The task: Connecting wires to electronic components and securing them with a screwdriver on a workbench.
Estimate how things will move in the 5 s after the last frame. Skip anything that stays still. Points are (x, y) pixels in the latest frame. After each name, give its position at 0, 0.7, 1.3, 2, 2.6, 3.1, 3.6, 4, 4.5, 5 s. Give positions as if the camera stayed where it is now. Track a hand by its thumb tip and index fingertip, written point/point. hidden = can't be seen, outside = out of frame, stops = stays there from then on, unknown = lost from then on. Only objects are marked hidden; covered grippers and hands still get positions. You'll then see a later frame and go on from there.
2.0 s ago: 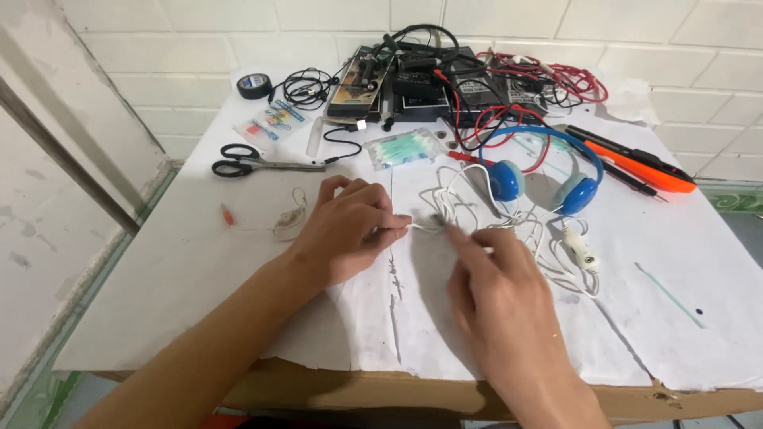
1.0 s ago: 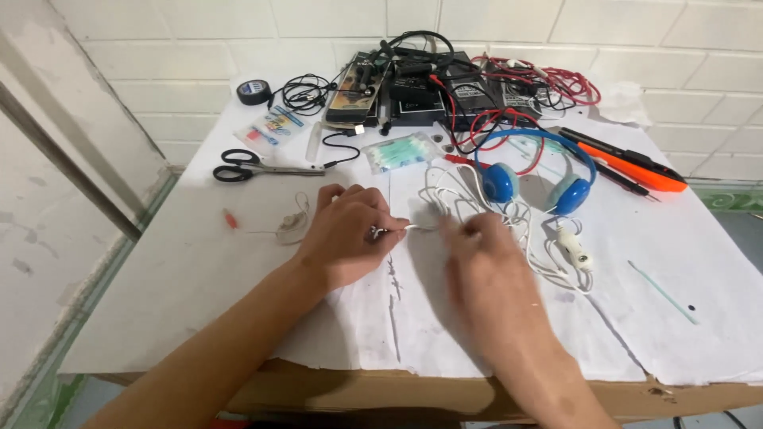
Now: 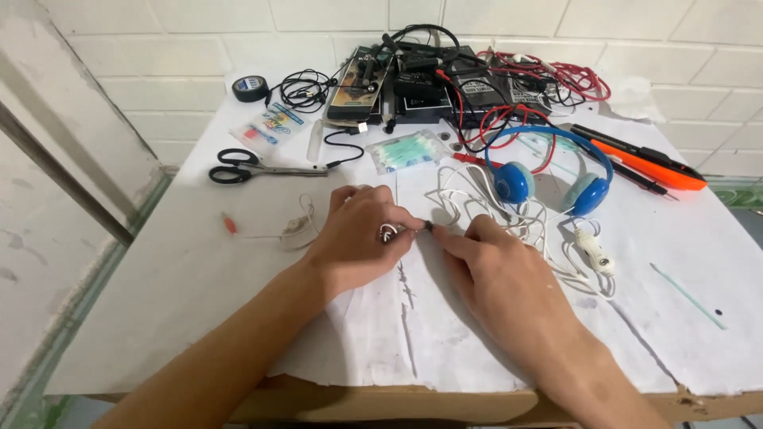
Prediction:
light blue utility knife: (430, 228) (472, 263) (457, 239) (441, 210) (418, 225) (407, 236) (470, 224) (468, 224) (512, 254) hidden
tangled white cable: (507, 224) (481, 204) (491, 209) (488, 202) (515, 222) (514, 232) (501, 211) (507, 210) (500, 217) (528, 230)
left hand: (409, 231)/(422, 232) (407, 232)/(414, 230) (409, 229)/(423, 227) (409, 233)/(420, 231) (394, 245)/(405, 233) (395, 251)/(403, 247) (409, 228)/(406, 234) (404, 236)/(404, 228) (412, 222)/(413, 223) (383, 258)/(395, 241)
right hand: (444, 254)/(432, 235) (483, 256)/(478, 250) (470, 264)/(437, 236) (453, 236)/(438, 208) (440, 251)/(430, 245) (429, 265)/(408, 249) (485, 254)/(477, 247) (490, 257)/(478, 246) (539, 269)/(499, 252) (415, 249)/(419, 242)

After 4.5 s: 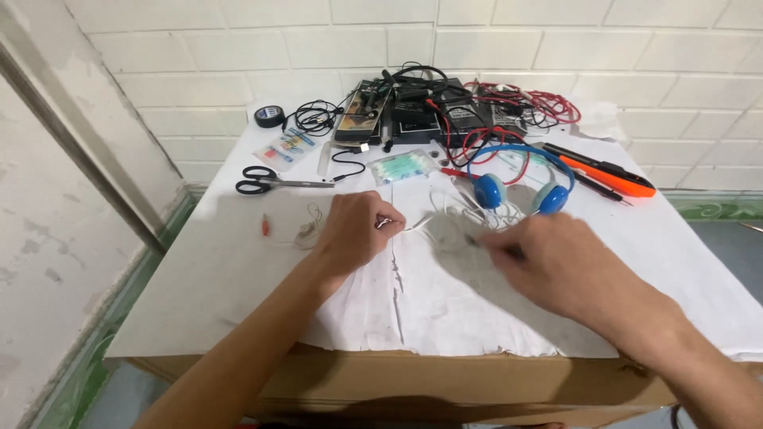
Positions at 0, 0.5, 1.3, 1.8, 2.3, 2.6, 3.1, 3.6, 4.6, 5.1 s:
light blue utility knife: (479, 242) hidden hidden (388, 229) (441, 206) (429, 212) (393, 231) (433, 208) (396, 222) (439, 229)
tangled white cable: (477, 217) (502, 228) (514, 237) (498, 231) (483, 214) (472, 211) (479, 228) (496, 222) (463, 225) (463, 225)
left hand: (403, 223)/(405, 224) (378, 251)/(389, 238) (382, 248)/(387, 241) (380, 239)/(384, 230) (377, 230)/(369, 250) (364, 248)/(370, 246) (367, 243)/(364, 247) (350, 255)/(358, 241) (341, 266)/(337, 210) (408, 229)/(415, 223)
right hand: (499, 252)/(471, 242) (402, 239)/(406, 236) (443, 246)/(442, 247) (412, 255)/(404, 239) (459, 233)/(458, 230) (454, 234)/(452, 234) (411, 259)/(413, 258) (459, 231)/(448, 224) (403, 252)/(387, 229) (426, 231)/(440, 214)

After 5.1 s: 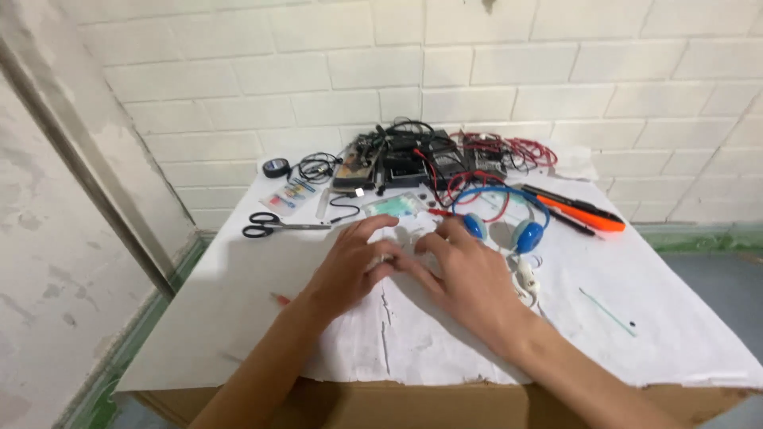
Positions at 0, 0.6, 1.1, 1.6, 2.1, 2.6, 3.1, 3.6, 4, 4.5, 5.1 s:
light blue utility knife: (416, 265) (457, 271) stops
tangled white cable: (513, 262) (513, 262) (513, 262) (399, 291) (414, 281) (406, 266) (457, 259) stops
thin wire with red plug: (281, 299) (293, 305) (299, 308) (383, 234) (388, 232) hidden hidden hidden (343, 263) stops
teal cotton swab: (608, 311) (608, 311) (608, 311) (608, 311) (608, 311) (608, 311) (608, 311) (608, 311) (608, 311) (565, 253) (512, 180)
left hand: (395, 267)/(400, 261) (401, 260)/(413, 229) (298, 309)/(289, 308) (386, 215)/(367, 236) (396, 207)/(381, 234) (237, 156)/(246, 158) (342, 250)/(354, 238) (432, 243)/(416, 258) (443, 303)/(431, 277) (462, 223)/(467, 227) (425, 203)/(440, 193)
right hand: (406, 268)/(421, 252) (463, 281)/(463, 286) (473, 292)/(461, 254) (390, 237)/(388, 232) (391, 232)/(393, 227) (366, 175)/(372, 179) (404, 232)/(383, 208) (419, 298)/(433, 303) (485, 276)/(480, 275) (508, 251)/(499, 236) (568, 219)/(563, 215)

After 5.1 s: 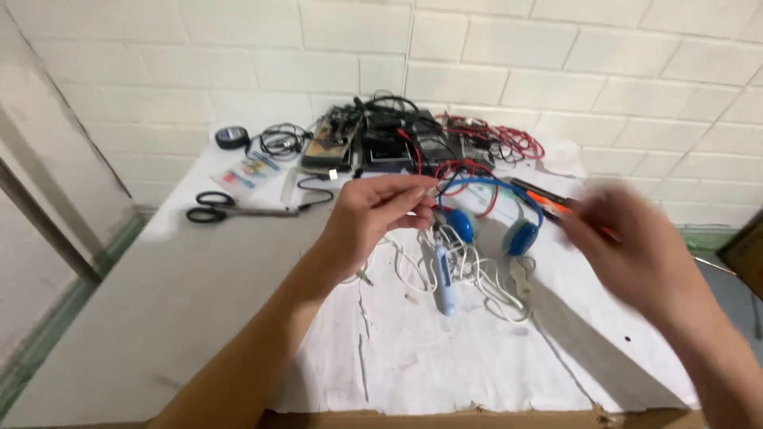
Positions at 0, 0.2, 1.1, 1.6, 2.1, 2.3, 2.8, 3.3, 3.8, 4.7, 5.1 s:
teal cotton swab: (522, 174) (508, 151) (458, 171) (456, 173) (452, 177) (452, 180) (454, 174) (456, 172) (449, 181) (457, 184) (460, 185)
left hand: (418, 197)/(436, 186) (415, 199)/(421, 187) (417, 192)/(414, 179) (418, 192)/(415, 179) (419, 192)/(417, 178) (414, 188)/(413, 175) (414, 184)/(416, 186) (411, 182)/(418, 190) (413, 184)/(417, 191) (419, 309)/(424, 291) (438, 250)/(440, 242)
right hand: (574, 224)/(568, 219) (495, 127)/(483, 118) (442, 181)/(439, 173) (444, 180)/(442, 173) (433, 185)/(431, 182) (430, 185)/(427, 190) (435, 178)/(430, 186) (441, 176)/(434, 184) (425, 190)/(425, 192) (477, 161)/(465, 157) (475, 156)/(461, 156)

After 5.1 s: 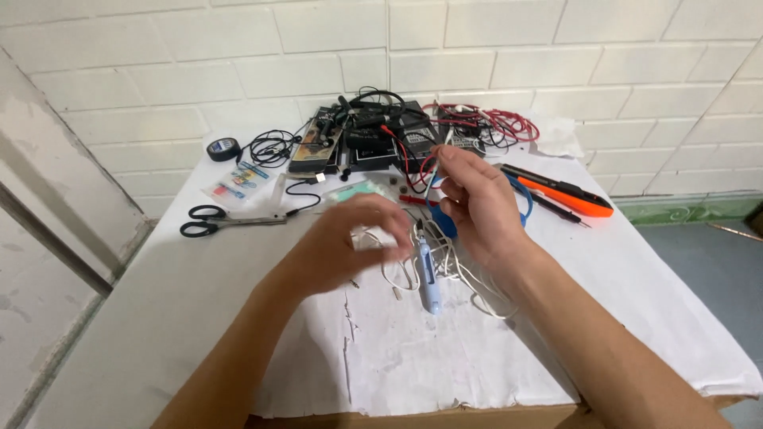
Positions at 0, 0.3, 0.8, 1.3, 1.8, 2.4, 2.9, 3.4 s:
teal cotton swab: (429, 185) (427, 169) (419, 178) (411, 183) stops
left hand: (409, 254)/(411, 245) (389, 210)/(393, 198) (387, 209)/(396, 197) (388, 206)/(396, 194) (388, 208)/(396, 204) stops
right hand: (445, 153)/(435, 153) (433, 161)/(431, 157) (423, 171)/(422, 168) (408, 183)/(409, 178) (425, 167)/(423, 166) (416, 180)/(415, 174) (416, 180)/(413, 176) (414, 179)/(407, 173)

